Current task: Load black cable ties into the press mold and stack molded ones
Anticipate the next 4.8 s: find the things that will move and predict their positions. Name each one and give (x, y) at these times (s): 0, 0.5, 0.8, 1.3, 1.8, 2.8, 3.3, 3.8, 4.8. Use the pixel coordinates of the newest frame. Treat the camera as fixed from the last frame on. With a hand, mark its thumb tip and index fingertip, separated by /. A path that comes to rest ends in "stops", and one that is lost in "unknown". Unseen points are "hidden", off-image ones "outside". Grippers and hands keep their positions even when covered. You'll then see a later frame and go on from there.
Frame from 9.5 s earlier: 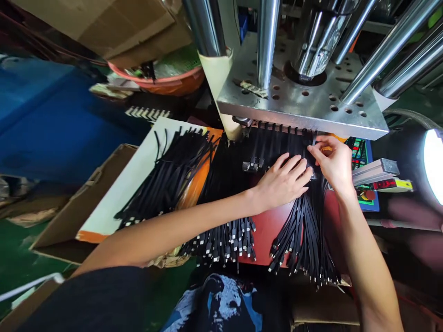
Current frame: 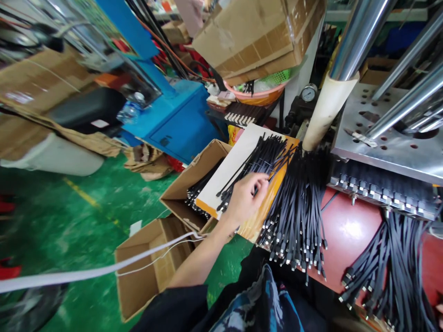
bunch of black cable ties: (381, 183) (381, 183) (381, 183) (381, 183) (381, 183) (370, 267) (381, 292) (321, 306) hidden
left hand: (266, 182)/(268, 177) (285, 202)/(280, 205) (286, 202)/(281, 207) (286, 202)/(283, 201) (287, 216)/(290, 215) outside/(398, 315) outside outside (251, 238)/(257, 220)

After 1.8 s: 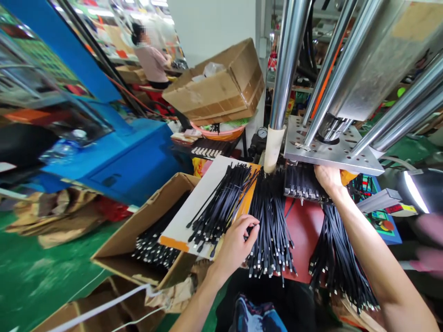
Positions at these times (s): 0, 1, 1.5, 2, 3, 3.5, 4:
bunch of black cable ties: (306, 181) (318, 246) (324, 258) (292, 290) hidden hidden hidden
pair of black cable ties: hidden hidden hidden hidden hidden (284, 270) (301, 266)
left hand: (257, 225)/(260, 225) (330, 294)/(339, 273) (332, 303)/(311, 329) outside (228, 253)/(232, 237) (286, 243)/(292, 249) (305, 247)/(317, 263)

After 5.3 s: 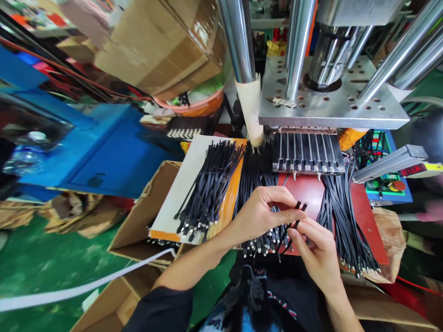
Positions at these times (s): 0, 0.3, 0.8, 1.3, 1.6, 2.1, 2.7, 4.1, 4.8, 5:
pair of black cable ties: (291, 229) (282, 201) (278, 154) (279, 147) (279, 147) (279, 145) (286, 148) (279, 150) stops
pair of black cable ties: hidden hidden hidden hidden hidden hidden hidden hidden (309, 212) (296, 216)
left hand: (311, 218)/(301, 216) (296, 177)/(291, 181) (272, 137)/(273, 129) (276, 170)/(282, 166) (281, 166)/(282, 163) (285, 182)/(286, 162) (289, 156)/(287, 140) (255, 195)/(249, 205) (258, 188)/(251, 204) (255, 186)/(251, 200)
right hand: (291, 230)/(297, 248) (273, 238)/(281, 249) (278, 146)/(287, 155) (281, 143)/(284, 146) (283, 143)/(284, 144) (282, 142)/(282, 141) (298, 145)/(288, 138) (327, 218)/(334, 226) (304, 237)/(305, 247) (291, 233)/(286, 237)

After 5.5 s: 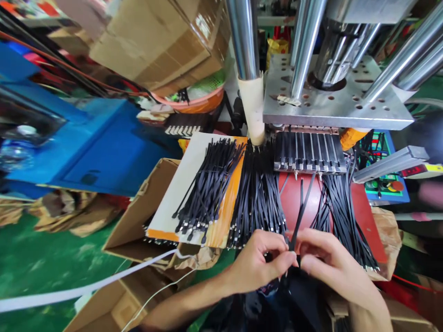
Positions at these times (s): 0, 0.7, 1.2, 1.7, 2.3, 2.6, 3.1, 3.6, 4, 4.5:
pair of black cable ties: (298, 226) (297, 223) (302, 225) (294, 196) (302, 147) (302, 148) (305, 149) (304, 149) (304, 146) (300, 146)
left hand: (298, 257)/(291, 274) (310, 206)/(311, 211) (314, 211)/(310, 221) (299, 154)/(298, 158) (291, 176)/(299, 165) (290, 171)/(299, 163) (299, 179)/(305, 162) (304, 148)/(304, 134) (302, 130)/(302, 131) (260, 189)/(254, 200)
right hand: (293, 256)/(285, 245) (300, 239)/(292, 234) (303, 232)/(300, 233) (288, 231)/(297, 246) (297, 141)/(300, 148) (298, 141)/(298, 147) (312, 146)/(307, 140) (311, 138)/(302, 131) (314, 132)/(306, 124) (328, 216)/(334, 231)

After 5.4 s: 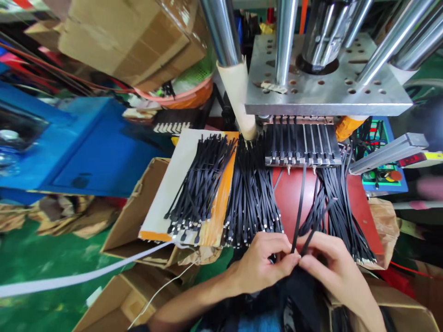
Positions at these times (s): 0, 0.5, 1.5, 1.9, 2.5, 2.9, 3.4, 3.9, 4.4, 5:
pair of black cable ties: (303, 226) (306, 230) (301, 218) (302, 200) (310, 142) (313, 142) (312, 142) (309, 146) (308, 142) (308, 142)
pair of black cable ties: hidden hidden hidden hidden hidden hidden hidden hidden (320, 208) (304, 214)
left hand: (300, 258)/(292, 269) (316, 223)/(317, 222) (325, 207)/(307, 208) (324, 170)/(312, 177) (303, 142)/(308, 132) (306, 166)/(309, 156) (318, 167)/(313, 143) (309, 122)/(307, 122) (262, 191)/(256, 199) (312, 228)/(311, 241)
right hand: (292, 255)/(294, 259) (302, 233)/(299, 245) (301, 216)/(302, 227) (292, 218)/(298, 233) (306, 137)/(309, 140) (307, 135)/(308, 132) (326, 146)/(313, 134) (318, 116)/(313, 114) (318, 211)/(321, 218) (304, 252)/(310, 270)

